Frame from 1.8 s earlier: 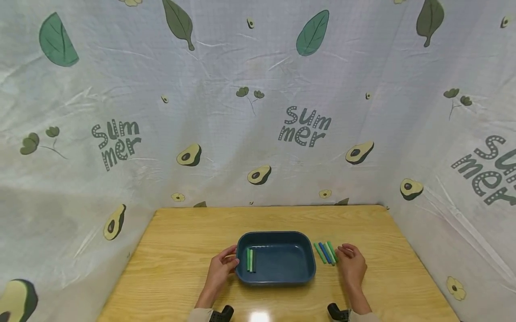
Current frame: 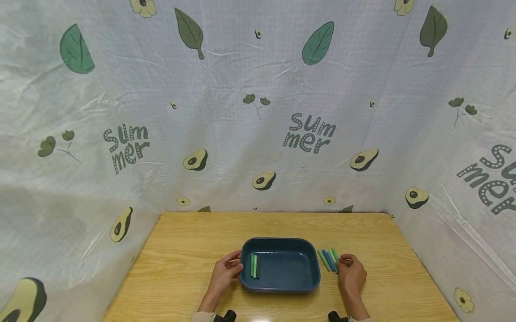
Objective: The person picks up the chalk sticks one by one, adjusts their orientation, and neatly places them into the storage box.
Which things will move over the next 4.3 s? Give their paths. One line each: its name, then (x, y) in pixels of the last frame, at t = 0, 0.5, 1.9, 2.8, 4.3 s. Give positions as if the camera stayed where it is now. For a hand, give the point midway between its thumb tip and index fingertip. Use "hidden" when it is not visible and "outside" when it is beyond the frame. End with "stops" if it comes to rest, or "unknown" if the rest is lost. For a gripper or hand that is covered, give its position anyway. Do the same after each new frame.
green chalk stick: (336, 258) (342, 250) (330, 241) (304, 243) (272, 263)
right hand: (337, 259) (340, 253) (328, 239) (301, 240) (268, 261)

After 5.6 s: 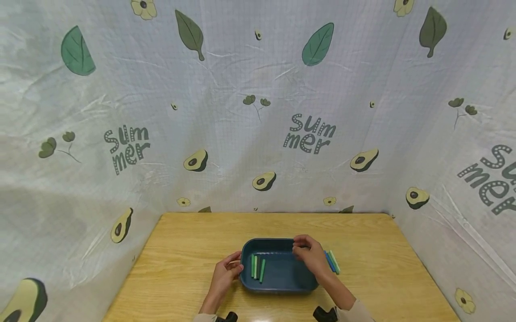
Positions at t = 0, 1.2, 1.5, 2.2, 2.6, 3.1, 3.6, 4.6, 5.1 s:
right hand: (290, 244) (329, 246) (333, 249) (339, 257) stops

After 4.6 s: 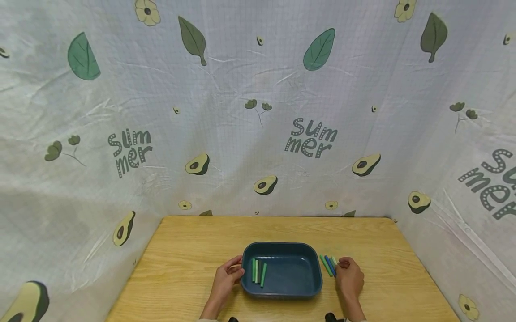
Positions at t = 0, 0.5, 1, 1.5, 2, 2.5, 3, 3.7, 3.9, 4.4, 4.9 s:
pale green chalk stick: (335, 262) (337, 261) (342, 260) (343, 256) (339, 250) (330, 244) (316, 243) (295, 254) (289, 256) (279, 266) (277, 268)
right hand: (337, 264) (338, 261) (342, 259) (340, 251) (338, 244) (328, 238) (314, 237) (292, 247) (287, 250) (275, 262) (274, 265)

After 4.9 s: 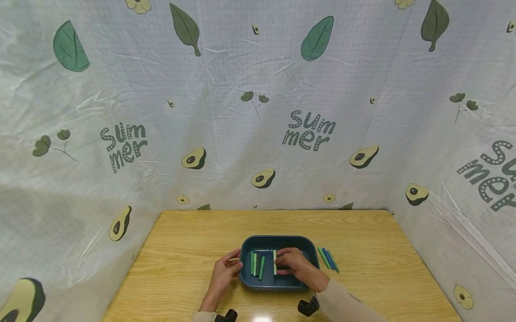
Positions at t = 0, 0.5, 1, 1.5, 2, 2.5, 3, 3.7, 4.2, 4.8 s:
right hand: (272, 259) (273, 256) (285, 246) (304, 243) (326, 242) (335, 246) (336, 253) (333, 258) stops

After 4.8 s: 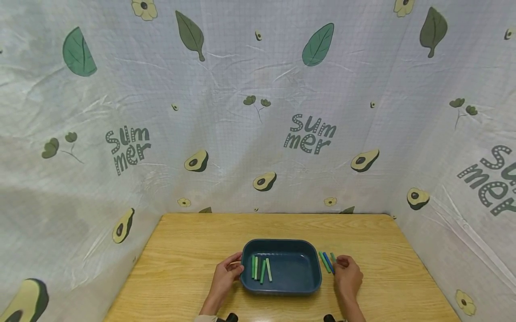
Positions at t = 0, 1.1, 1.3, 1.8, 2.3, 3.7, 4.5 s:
teal green chalk stick: (334, 261) (339, 254) (337, 251) (324, 247) (308, 249) (282, 266) (273, 269)
right hand: (333, 261) (336, 249) (333, 245) (322, 240) (306, 241) (279, 262) (291, 244)

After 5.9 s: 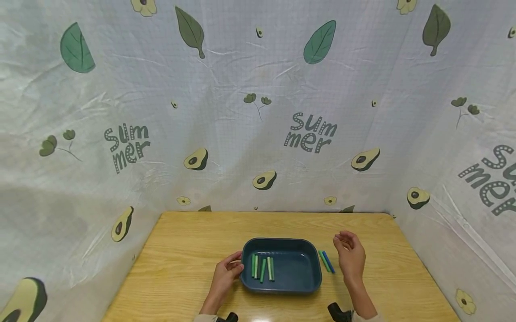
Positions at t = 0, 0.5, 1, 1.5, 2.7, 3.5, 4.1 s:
blue chalk stick: (328, 261) (328, 261) (328, 261) (327, 259) (326, 259) (336, 253) (335, 249)
right hand: (333, 234) (338, 244) (335, 254) (329, 259) (326, 259) (335, 253) (333, 245)

